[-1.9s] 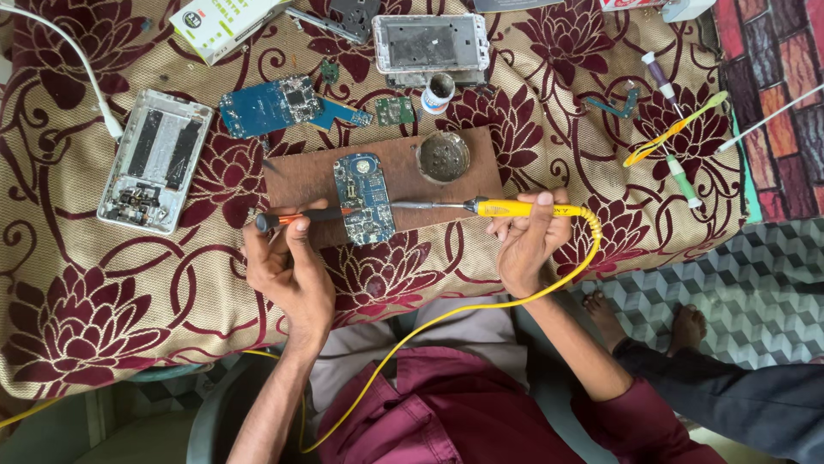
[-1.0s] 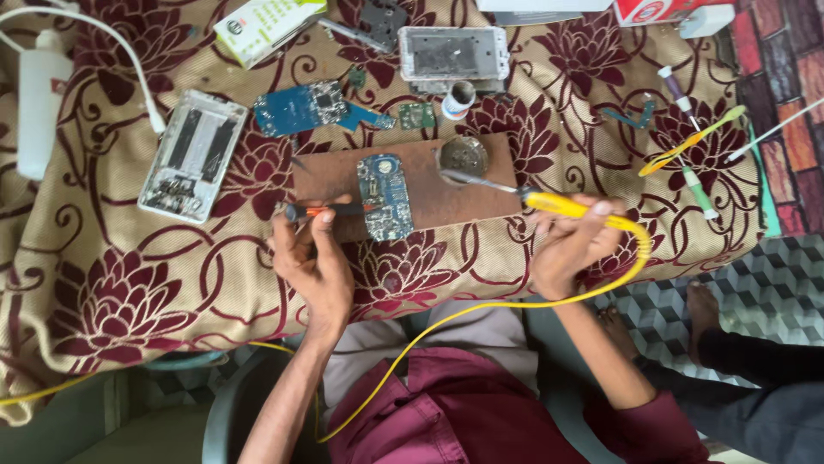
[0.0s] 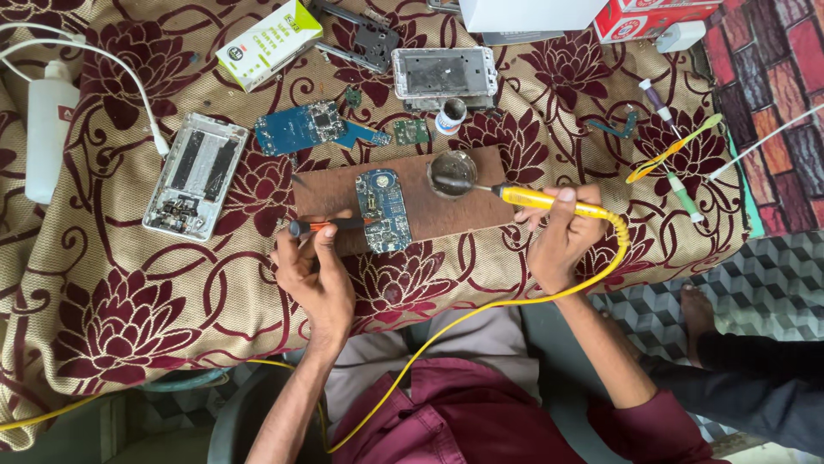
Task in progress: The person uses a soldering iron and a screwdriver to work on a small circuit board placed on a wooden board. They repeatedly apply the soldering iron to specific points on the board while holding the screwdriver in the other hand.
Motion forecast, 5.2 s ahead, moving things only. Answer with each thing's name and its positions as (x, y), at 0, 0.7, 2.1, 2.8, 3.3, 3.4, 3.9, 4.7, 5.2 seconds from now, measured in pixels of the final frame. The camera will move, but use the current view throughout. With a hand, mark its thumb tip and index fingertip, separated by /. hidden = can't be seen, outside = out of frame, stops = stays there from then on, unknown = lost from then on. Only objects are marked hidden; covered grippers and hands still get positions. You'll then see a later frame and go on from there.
yellow soldering iron: (518, 196) (535, 193) (508, 224) (506, 223) (503, 227) stops
left hand: (326, 227)/(325, 227) (326, 228)/(327, 226) (321, 240)/(312, 243) (321, 237)/(315, 236) (323, 237)/(316, 236) (324, 236)/(317, 234) (324, 235)/(318, 232) (322, 233)/(319, 229) (322, 235)/(323, 227)
right hand: (565, 189)/(551, 195) (589, 190)/(568, 194) (564, 218)/(537, 217) (559, 218)/(533, 216) (556, 216)/(531, 219) (556, 217)/(530, 220) stops

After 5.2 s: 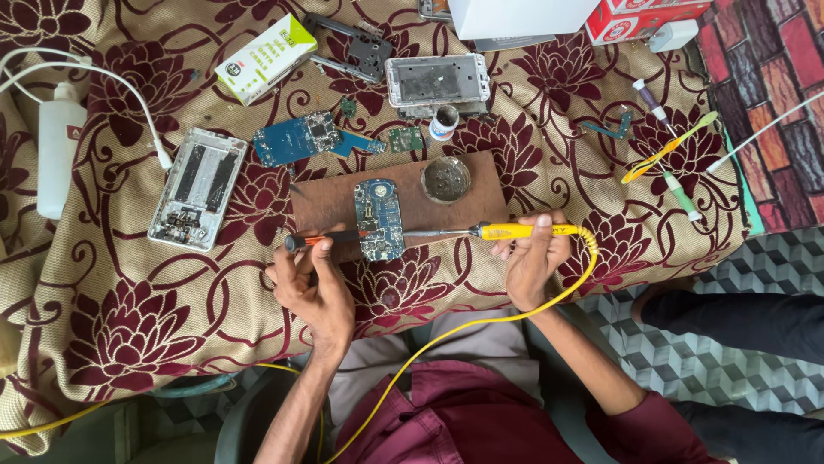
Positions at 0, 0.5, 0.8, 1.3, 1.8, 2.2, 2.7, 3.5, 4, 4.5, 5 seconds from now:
left hand: (320, 240)/(321, 232) (322, 239)/(321, 235) (321, 240)/(322, 234) (321, 240)/(319, 236) (321, 239)/(318, 236) (321, 237)/(317, 232) (322, 237)/(318, 237) (327, 240)/(326, 239) (325, 243)/(315, 239) (320, 243)/(310, 248) (326, 239)/(317, 239)

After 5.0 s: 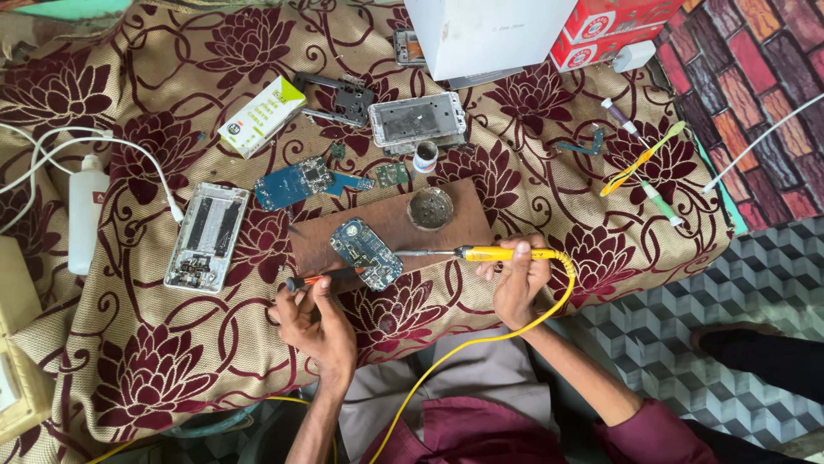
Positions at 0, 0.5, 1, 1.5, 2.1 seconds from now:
left hand: (321, 277)/(314, 278) (319, 282)/(310, 278) (319, 284)/(318, 280) (315, 287)/(312, 289) (307, 292)/(305, 292)

